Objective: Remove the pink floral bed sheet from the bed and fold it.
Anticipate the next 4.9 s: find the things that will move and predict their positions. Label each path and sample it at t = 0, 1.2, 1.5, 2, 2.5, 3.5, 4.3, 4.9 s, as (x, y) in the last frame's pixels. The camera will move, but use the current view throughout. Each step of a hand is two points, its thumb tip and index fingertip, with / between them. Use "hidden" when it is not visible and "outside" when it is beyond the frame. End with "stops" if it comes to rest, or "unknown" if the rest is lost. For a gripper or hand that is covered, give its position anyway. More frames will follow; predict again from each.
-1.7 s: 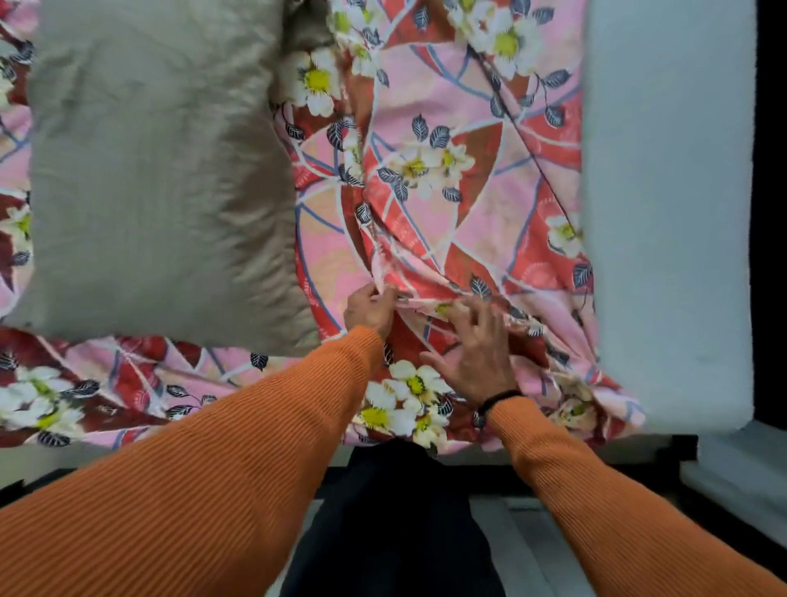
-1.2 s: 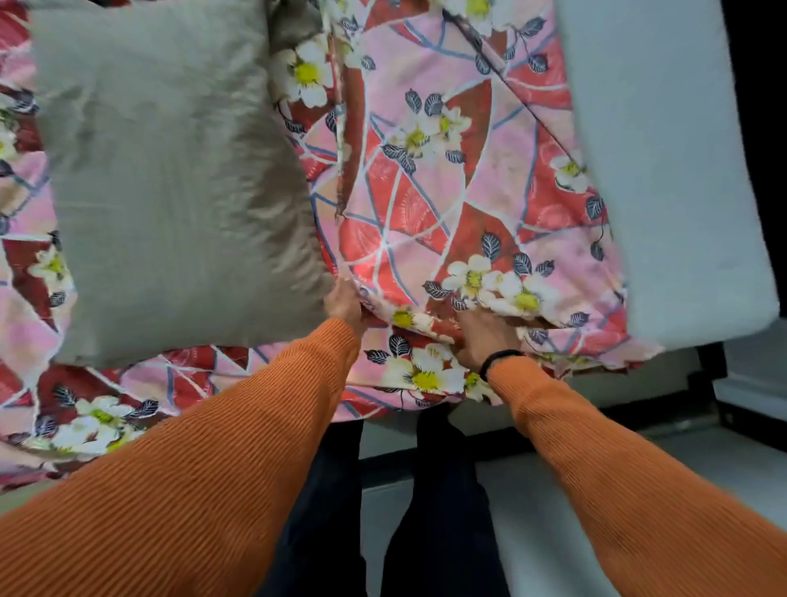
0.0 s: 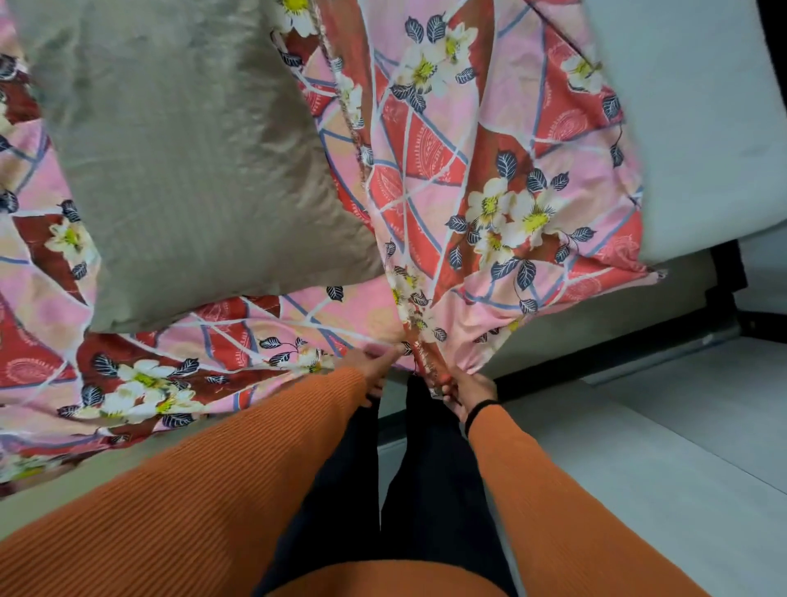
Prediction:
pink floral bed sheet: (424, 197) (203, 203) stops
grey-beige pillow: (191, 154) (217, 139) (211, 148) (259, 47) outside outside (683, 54) (683, 54)
left hand: (404, 348)/(387, 365) (137, 206)/(99, 229) (41, 166)/(85, 221) (164, 132)/(172, 132) outside outside outside (537, 238)/(517, 236)
right hand: (447, 372)/(449, 378) (230, 200)/(273, 178) (181, 153)/(241, 138) outside unknown

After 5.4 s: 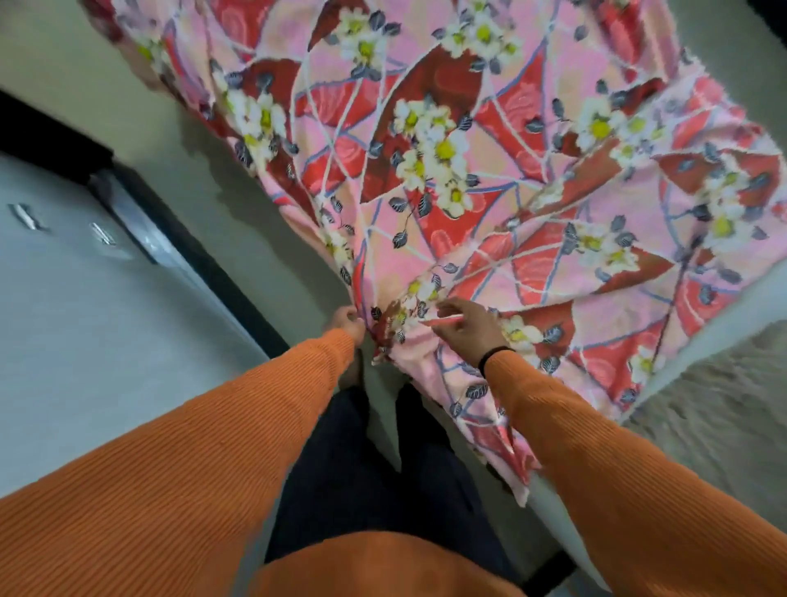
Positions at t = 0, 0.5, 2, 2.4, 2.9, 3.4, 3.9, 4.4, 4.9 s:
pink floral bed sheet: (467, 172) (422, 193) (411, 194) (433, 186) (443, 141) (463, 111) (483, 92) (459, 67) (443, 93)
left hand: (359, 322)/(361, 314) (370, 323)/(375, 323) (400, 319)/(382, 304) (365, 292)/(361, 294) (396, 262)/(389, 249) (549, 174)/(535, 182) (580, 129)/(574, 129) (527, 89)/(516, 103) (463, 193)/(453, 188)
right hand: (434, 326)/(438, 308) (397, 309)/(394, 289) (414, 284)/(401, 286) (441, 237)/(461, 231) (467, 207)/(484, 195) (584, 125)/(612, 106) (679, 83)/(677, 90) outside/(619, 1) (471, 169)/(464, 184)

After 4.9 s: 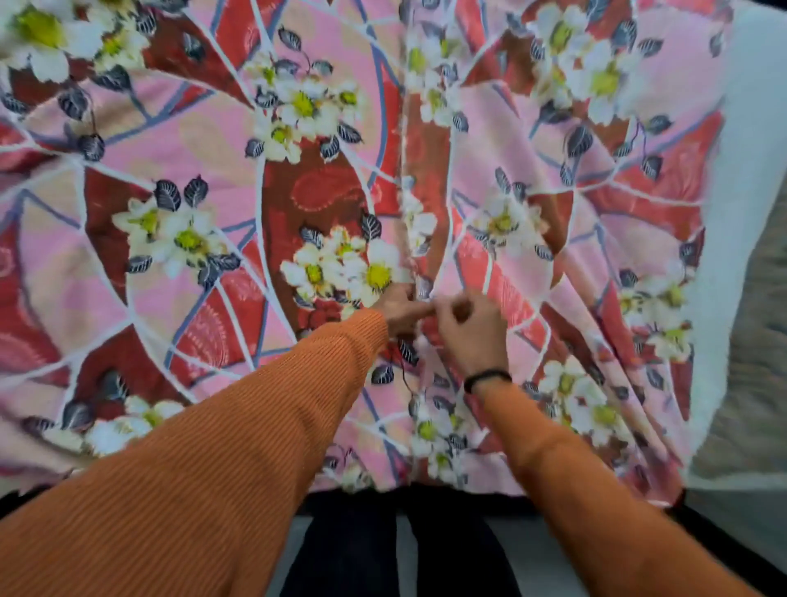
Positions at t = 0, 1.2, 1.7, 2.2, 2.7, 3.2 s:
pink floral bed sheet: (332, 222) (219, 241) outside outside outside outside
left hand: (445, 312)/(429, 315) (186, 409)/(188, 408) outside outside outside outside
right hand: (442, 296)/(450, 320) (269, 446)/(276, 448) outside outside outside outside

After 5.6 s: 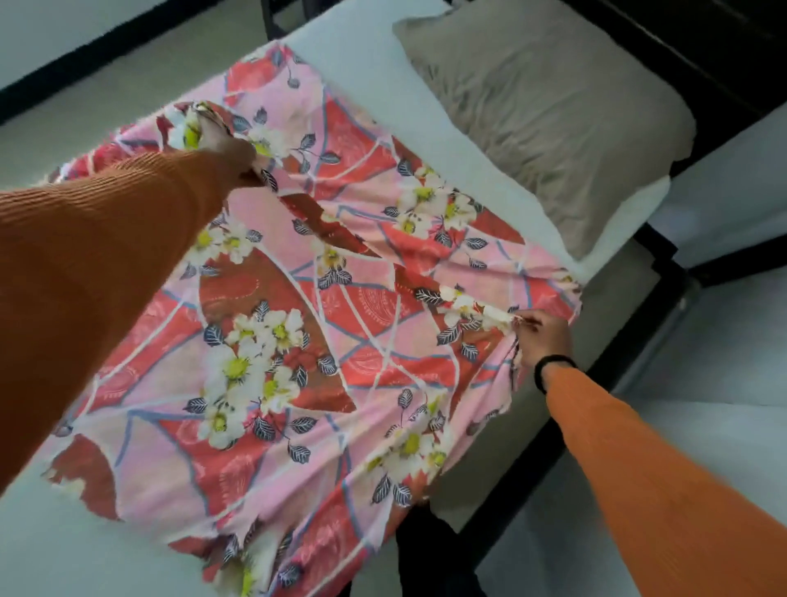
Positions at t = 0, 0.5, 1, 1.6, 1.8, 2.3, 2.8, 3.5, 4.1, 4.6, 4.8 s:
pink floral bed sheet: (314, 332) (364, 302) (359, 280) (258, 242) (248, 241) (275, 218) (289, 246) (305, 288) (311, 296) (317, 295) (311, 290)
right hand: (522, 327)/(512, 317) (562, 270)/(565, 271) (533, 249)/(534, 227) (272, 172)/(278, 160) (232, 216)/(211, 179) (217, 15)/(220, 26) (262, 106)/(256, 85) (485, 267)/(513, 240) (519, 288)/(543, 265) (559, 328)/(560, 311) (530, 269)/(529, 262)

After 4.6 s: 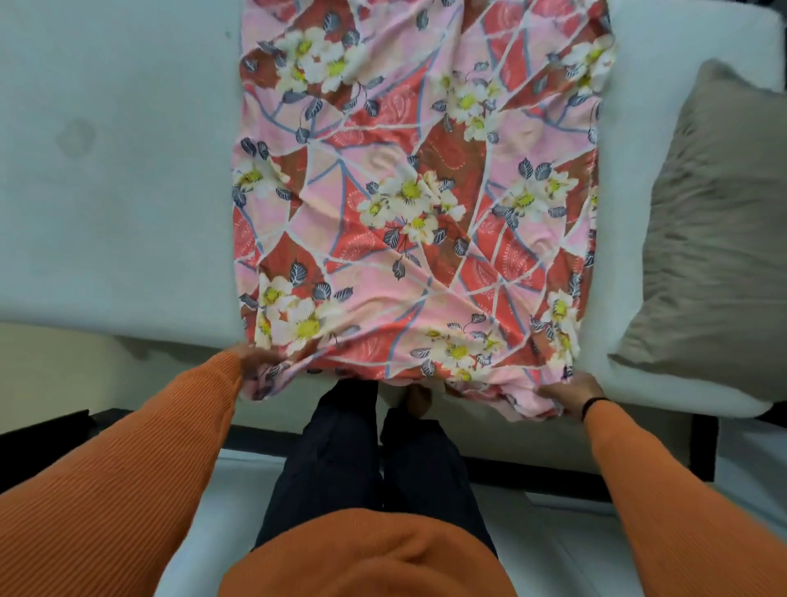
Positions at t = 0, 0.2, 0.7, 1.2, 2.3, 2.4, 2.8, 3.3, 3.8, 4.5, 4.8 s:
pink floral bed sheet: (418, 203) (416, 194) (431, 73) (414, 218) (416, 116) (414, 121) (409, 125) (397, 229) (402, 172) (402, 173) (402, 185)
left hand: (283, 361)/(277, 373) (241, 306)/(238, 318) (127, 99)/(143, 115) (235, 349)/(229, 353) (305, 252)/(327, 199) (292, 241)/(316, 201) (281, 235)/(286, 241) (239, 372)/(248, 358) (228, 174)/(225, 165) (308, 274)/(309, 232) (296, 274)/(308, 258)
right hand: (535, 395)/(551, 388) (562, 337)/(569, 335) (705, 128)/(714, 105) unknown

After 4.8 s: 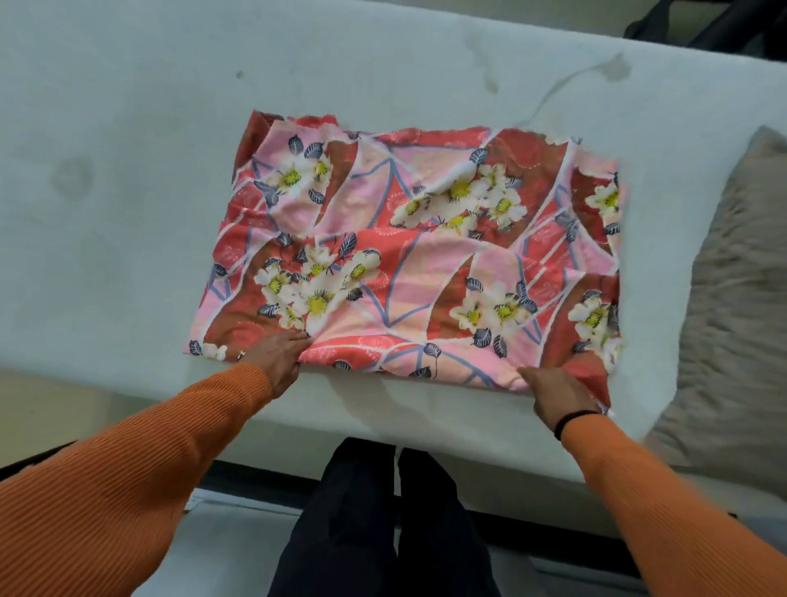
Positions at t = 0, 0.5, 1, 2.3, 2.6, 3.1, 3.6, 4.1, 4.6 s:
pink floral bed sheet: (418, 259) (423, 305) (422, 248) (345, 210) (297, 215) (316, 225) (240, 213) (252, 215) (307, 194)
left hand: (298, 352)/(312, 331) (291, 349)/(289, 332) (248, 182)/(245, 162) (430, 310)/(390, 263) (295, 293)/(292, 298) (343, 311)/(325, 257) (284, 278)/(298, 289) (222, 252)/(230, 268) (322, 269)/(294, 247)
right hand: (556, 392)/(524, 377) (587, 375)/(583, 381) (596, 215)/(601, 205) (357, 196)/(383, 174) (237, 251)/(267, 241) (372, 270)/(414, 274) (217, 247)/(243, 215) (254, 246)/(265, 220) (325, 227)/(319, 235)

